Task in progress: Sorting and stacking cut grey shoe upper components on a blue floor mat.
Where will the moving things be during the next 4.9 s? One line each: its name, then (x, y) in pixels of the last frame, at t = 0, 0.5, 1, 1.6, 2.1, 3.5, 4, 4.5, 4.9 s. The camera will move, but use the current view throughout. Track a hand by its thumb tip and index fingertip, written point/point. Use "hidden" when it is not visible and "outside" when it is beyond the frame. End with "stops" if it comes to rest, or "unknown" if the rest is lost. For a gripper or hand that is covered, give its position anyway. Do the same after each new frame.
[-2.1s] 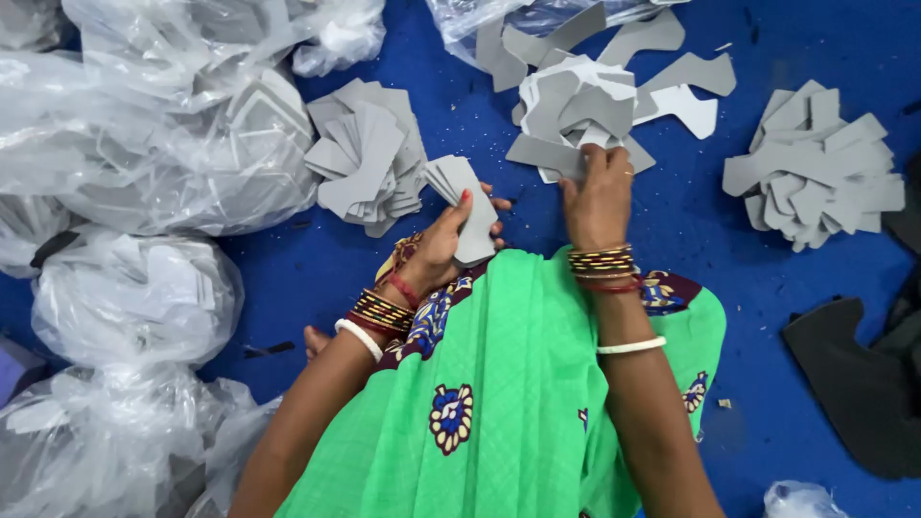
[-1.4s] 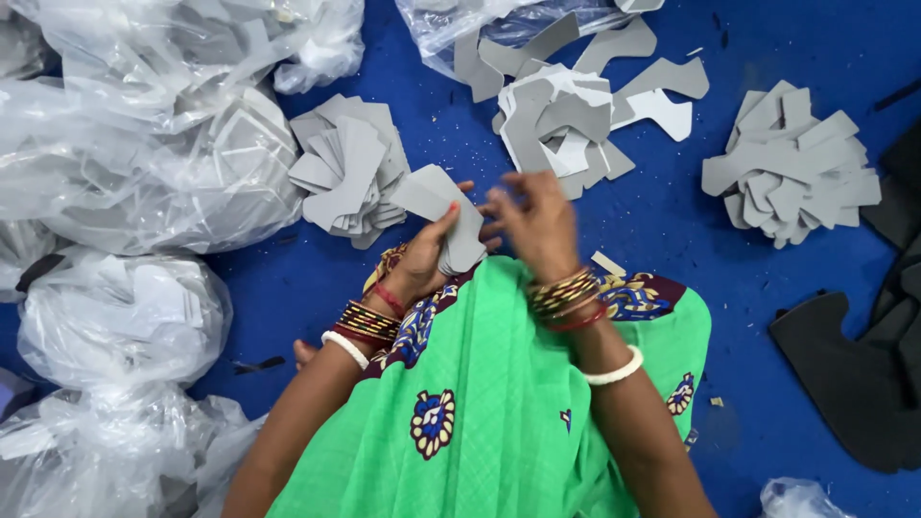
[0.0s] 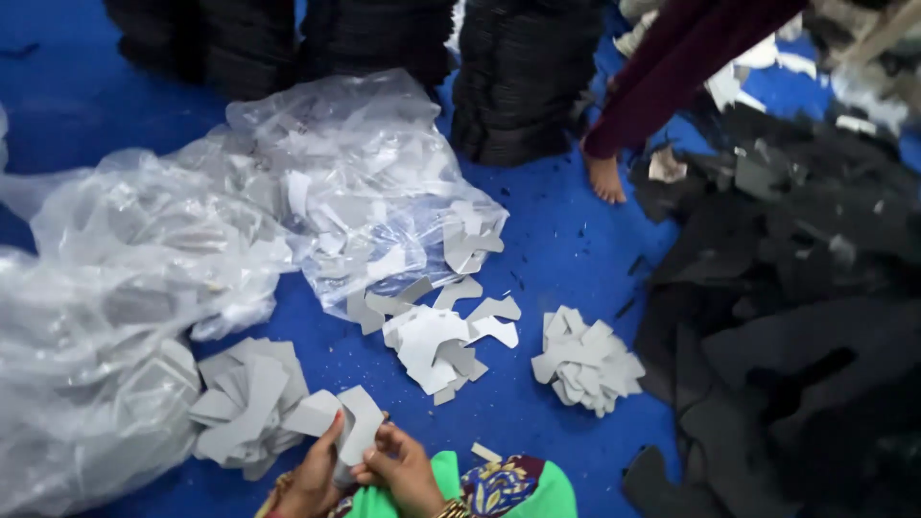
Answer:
stack of grey shoe cutouts: (338, 424) (396, 340) (389, 337) (378, 334) (375, 345) (378, 338) stops
grey shoe cutout: (360, 422) (405, 337) (393, 333) hidden hidden hidden hidden hidden hidden
grey shoe cutout: (427, 338) (427, 338) (437, 264) (627, 282) (597, 264) stops
grey shoe cutout: hidden hidden hidden (456, 263) (443, 264) (443, 290) (389, 332) stops
grey shoe cutout: hidden hidden hidden hidden hidden (472, 270) (467, 268) (466, 274) (484, 287)
left hand: (339, 411)/(376, 412) (409, 329)/(425, 320) (411, 335)/(414, 324) (392, 322)/(403, 326) (388, 332)/(399, 333) (381, 318)/(406, 320) (391, 324)/(404, 317) stops
right hand: (370, 449)/(368, 431) (426, 368)/(429, 350) (496, 259)/(475, 240) (624, 302)/(675, 306) (442, 277)/(459, 236) (466, 306)/(470, 305) (472, 281)/(471, 262) (468, 279)/(470, 268) (498, 294)/(505, 288)

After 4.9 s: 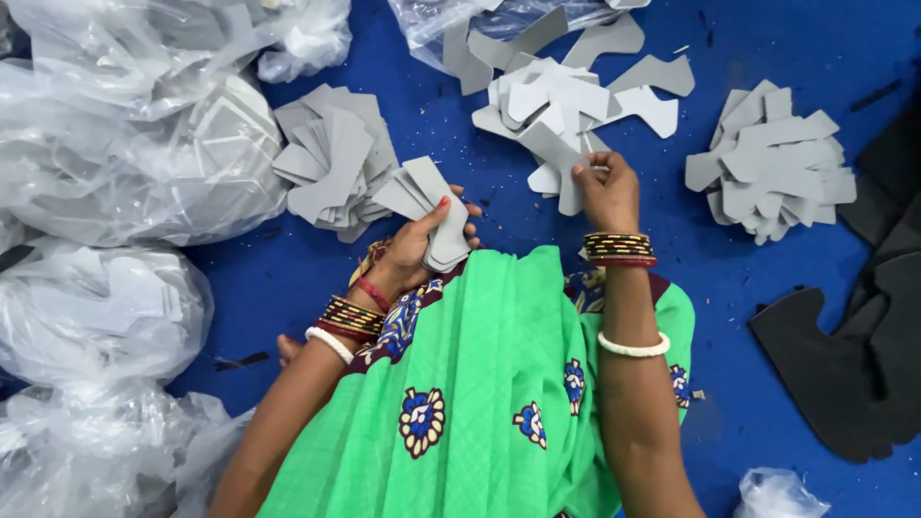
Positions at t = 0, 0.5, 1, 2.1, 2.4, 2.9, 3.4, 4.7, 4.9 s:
grey shoe cutout: (558, 158) (459, 207) (451, 205) hidden hidden hidden hidden hidden hidden
grey shoe cutout: hidden (538, 138) (532, 136) (830, 141) stops
grey shoe cutout: hidden hidden hidden (570, 145) (569, 143) (559, 149) (814, 138) (781, 166) (781, 166)
grey shoe cutout: hidden hidden hidden hidden hidden hidden (567, 149) (444, 209) (448, 217)
left hand: (444, 199)/(461, 191) (437, 195)/(464, 191) (458, 211)/(471, 185) (453, 210)/(465, 196) (452, 207)/(463, 191) (446, 201)/(465, 180) (458, 212)/(464, 193) (447, 204)/(465, 187) (458, 217)/(465, 196)
right hand: (577, 168)/(586, 161) (478, 211)/(479, 200) (520, 161)/(512, 122) (850, 206)/(839, 180) (591, 154)/(602, 149) (579, 163)/(594, 158) (762, 158)/(803, 149) (494, 227)/(476, 220) (556, 146)/(570, 113)

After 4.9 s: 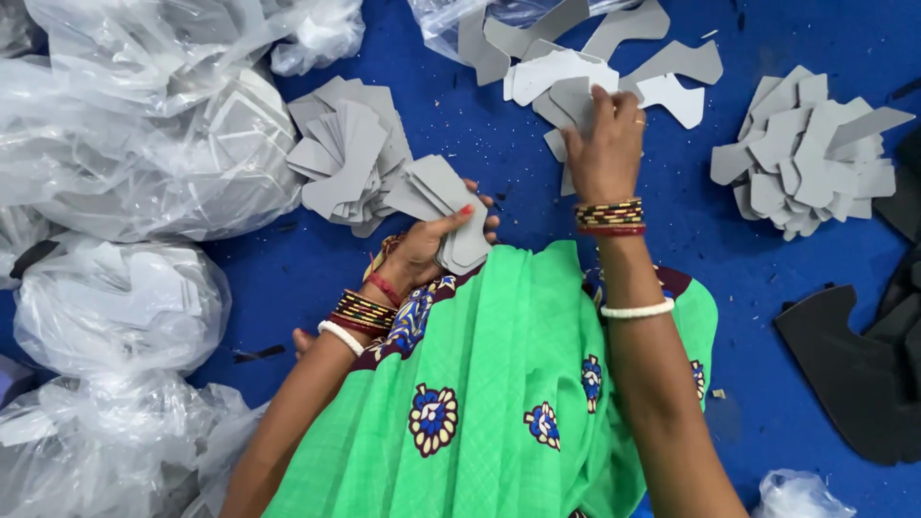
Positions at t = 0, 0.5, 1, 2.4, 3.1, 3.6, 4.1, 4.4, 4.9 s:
grey shoe cutout: (576, 112) (571, 148) (583, 184) (806, 148) hidden hidden hidden hidden hidden
pale grey shoe cutout: (671, 94) (671, 94) (671, 94) (630, 147) (822, 140) hidden hidden hidden hidden
grey shoe cutout: (681, 59) (681, 59) (681, 59) (681, 59) (701, 115) (658, 146) (537, 157) (456, 201) (459, 207)
left hand: (467, 209)/(474, 187) (468, 209)/(475, 189) (467, 209)/(474, 187) (462, 207)/(470, 187) (468, 211)/(474, 191) (465, 204)/(472, 185) (445, 184)/(474, 182) (463, 202)/(474, 181) (465, 206)/(471, 183)
right hand: (569, 133)/(583, 97) (558, 170)/(578, 136) (601, 147)/(616, 129) (654, 172)/(657, 153) (668, 112)/(685, 79) (616, 167)/(648, 155) (563, 165)/(562, 149) (539, 174)/(542, 152) (591, 188)/(637, 163)

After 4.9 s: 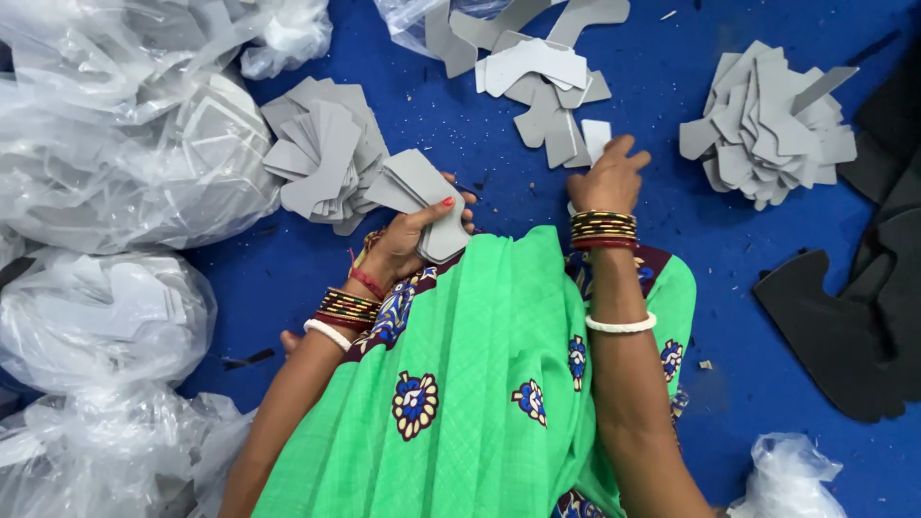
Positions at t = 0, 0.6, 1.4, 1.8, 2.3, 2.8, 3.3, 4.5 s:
pale grey shoe cutout: (596, 141) (775, 114) (764, 123) (764, 123) hidden hidden hidden hidden
grey shoe cutout: (550, 122) (550, 122) (547, 167) (548, 164) (657, 135) (759, 132) (759, 132) hidden
pale grey shoe cutout: (535, 60) (535, 60) (535, 60) (535, 60) (535, 60) (545, 85) (518, 95) (427, 193)
right hand: (573, 177)/(616, 148) (750, 117)/(759, 105) (539, 186)/(582, 171) (538, 185)/(564, 153) (672, 179)/(678, 162) (537, 113)/(546, 87) (522, 103)/(527, 81) (512, 126)/(546, 98)

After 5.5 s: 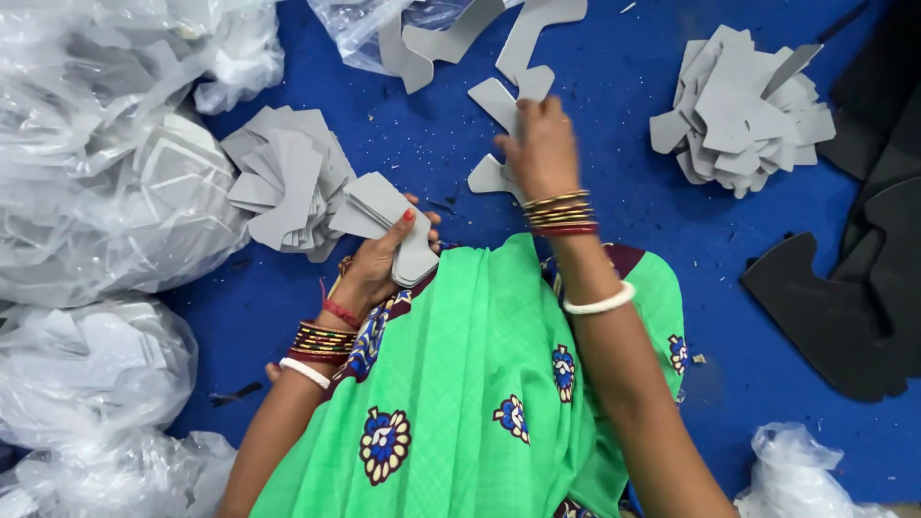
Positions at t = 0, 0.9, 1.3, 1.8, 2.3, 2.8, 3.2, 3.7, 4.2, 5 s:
stack of grey shoe cutouts: (391, 223) (380, 229) (387, 227) (390, 226) (388, 225) (384, 220) (394, 218) (389, 205) (381, 204) (382, 204)
grey shoe cutout: (499, 107) (383, 222) (389, 221) (393, 220) (392, 222) hidden hidden hidden hidden hidden
pale grey shoe cutout: hidden (508, 145) (499, 129) (767, 63) (708, 95) (708, 95) (708, 95) (708, 95) (708, 95) hidden
grey shoe cutout: (535, 85) (535, 85) (535, 85) (535, 85) (520, 103) (386, 221) (388, 221) (381, 213) hidden hidden
grey shoe cutout: (494, 177) (494, 177) (494, 177) (494, 177) (494, 177) (494, 177) (495, 178) (533, 185) (557, 175) (743, 59)
left hand: (409, 213)/(416, 202) (372, 213)/(410, 202) (417, 227)/(413, 205) (418, 225)/(415, 204) (412, 222)/(413, 204) (370, 195)/(425, 194) (419, 216)/(423, 186) (414, 206)/(418, 176) (409, 202)/(413, 174) (407, 202)/(411, 173)
right hand: (500, 144)/(522, 104) (420, 207)/(412, 182) (520, 164)/(526, 131) (733, 125)/(805, 85) (514, 138)/(537, 114) (446, 203)/(419, 203) (483, 207)/(500, 172) (550, 161)/(541, 151) (593, 154)/(577, 146) (797, 107)/(795, 91)

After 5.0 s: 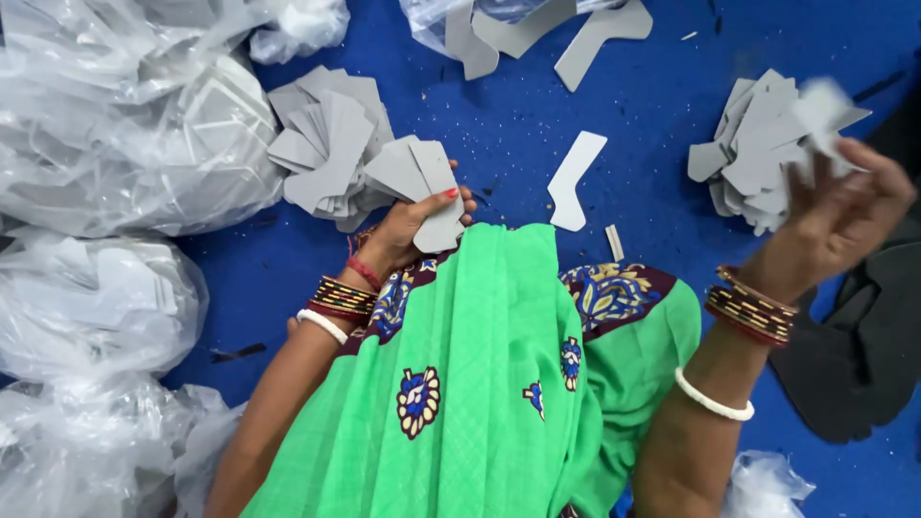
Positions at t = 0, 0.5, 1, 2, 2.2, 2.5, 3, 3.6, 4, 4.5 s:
stack of grey shoe cutouts: (423, 190) (424, 190) (425, 184) (426, 188) (426, 194) (428, 196) (416, 186) (432, 192) (434, 207) (438, 206)
grey shoe cutout: (823, 118) (722, 141) (722, 141) (722, 141) (722, 141) (722, 141) hidden hidden hidden hidden
pale grey shoe cutout: (573, 177) (573, 175) (455, 177) (437, 177) hidden hidden hidden hidden hidden hidden
grey shoe cutout: (522, 29) (522, 29) (522, 29) (488, 163) (433, 186) (438, 191) (430, 186) hidden hidden hidden
grey shoe cutout: (469, 43) (469, 43) (469, 43) (469, 43) (469, 43) (470, 38) (601, 102) (747, 122) stops
clear plastic bag of cutouts: (468, 14) (468, 14) (468, 14) (468, 14) (468, 14) (468, 14) (468, 14) outside outside outside
left hand: (451, 193)/(456, 165) (449, 189)/(458, 166) (443, 184)/(469, 172) (432, 183)/(463, 160) (453, 197)/(471, 182) (460, 210)/(460, 174) (427, 172)/(450, 166) (448, 187)/(466, 177) (452, 201)/(472, 205) (454, 199)/(471, 200)
right hand: (860, 172)/(862, 157) (552, 219)/(584, 208) (450, 226)/(459, 203) (501, 123)/(496, 107) (448, 155)/(438, 138) (488, 34)/(510, 4) (627, 125)/(631, 103) outside outside outside

